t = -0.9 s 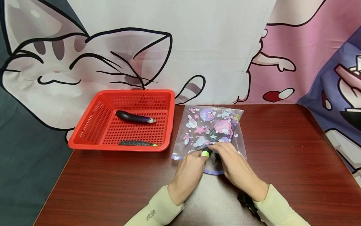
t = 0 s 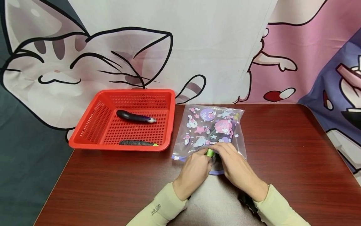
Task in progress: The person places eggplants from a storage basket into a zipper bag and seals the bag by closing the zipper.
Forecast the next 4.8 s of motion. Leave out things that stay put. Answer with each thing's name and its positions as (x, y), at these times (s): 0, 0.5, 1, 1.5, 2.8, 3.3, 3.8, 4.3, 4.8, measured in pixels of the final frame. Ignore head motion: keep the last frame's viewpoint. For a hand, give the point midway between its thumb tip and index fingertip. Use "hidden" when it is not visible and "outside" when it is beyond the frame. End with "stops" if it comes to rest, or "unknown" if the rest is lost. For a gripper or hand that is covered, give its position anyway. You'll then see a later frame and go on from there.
left hand: (209, 164) (213, 164) (214, 165) (213, 166) (200, 155) (184, 142) (169, 128) (161, 118) (155, 112)

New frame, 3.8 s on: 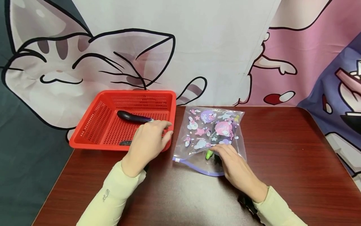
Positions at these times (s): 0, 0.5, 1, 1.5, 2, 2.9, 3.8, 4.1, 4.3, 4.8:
left hand: (170, 129) (162, 119) (156, 113) (154, 108) (154, 107) (154, 116) (152, 122) (151, 123) (150, 123) (148, 120)

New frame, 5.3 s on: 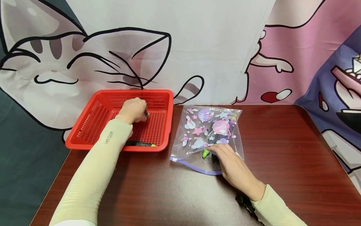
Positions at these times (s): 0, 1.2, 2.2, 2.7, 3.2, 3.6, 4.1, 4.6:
purple eggplant: (131, 116) (133, 111) (137, 113) (143, 116) (155, 122) (166, 128) (181, 137) (187, 151)
left hand: (143, 117) (140, 111) (142, 112) (146, 121) (153, 130) (161, 139) (171, 154) (177, 170)

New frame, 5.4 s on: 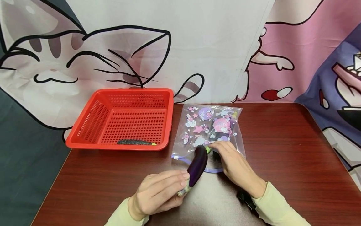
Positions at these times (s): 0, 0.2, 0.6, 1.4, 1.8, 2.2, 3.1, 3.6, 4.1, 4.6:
purple eggplant: (196, 168) (198, 170) (199, 168) (199, 162) (198, 158) (199, 155) (200, 149) (199, 147) (200, 144) (201, 142)
left hand: (183, 188) (185, 189) (189, 187) (190, 179) (192, 174) (193, 171) (193, 166) (194, 161) (196, 160) (198, 159)

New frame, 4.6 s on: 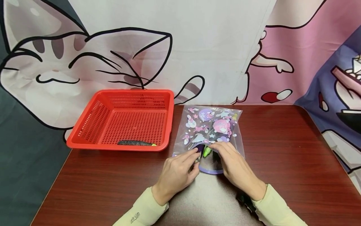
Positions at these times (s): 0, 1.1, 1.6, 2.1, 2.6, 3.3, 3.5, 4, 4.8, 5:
purple eggplant: (201, 143) (201, 137) stops
left hand: (198, 159) (201, 156) (202, 155) (205, 157) (207, 158) (209, 160) (209, 161) (203, 161) (188, 154) (183, 153)

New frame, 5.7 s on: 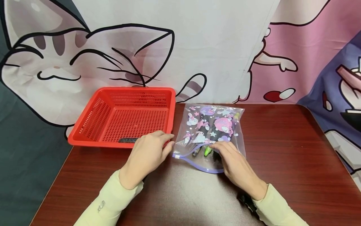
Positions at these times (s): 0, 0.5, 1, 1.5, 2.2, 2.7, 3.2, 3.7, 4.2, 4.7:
left hand: (172, 140) (161, 133) (152, 130) (145, 128) (142, 130) (142, 136) (139, 140) (136, 142) (134, 141) (136, 136)

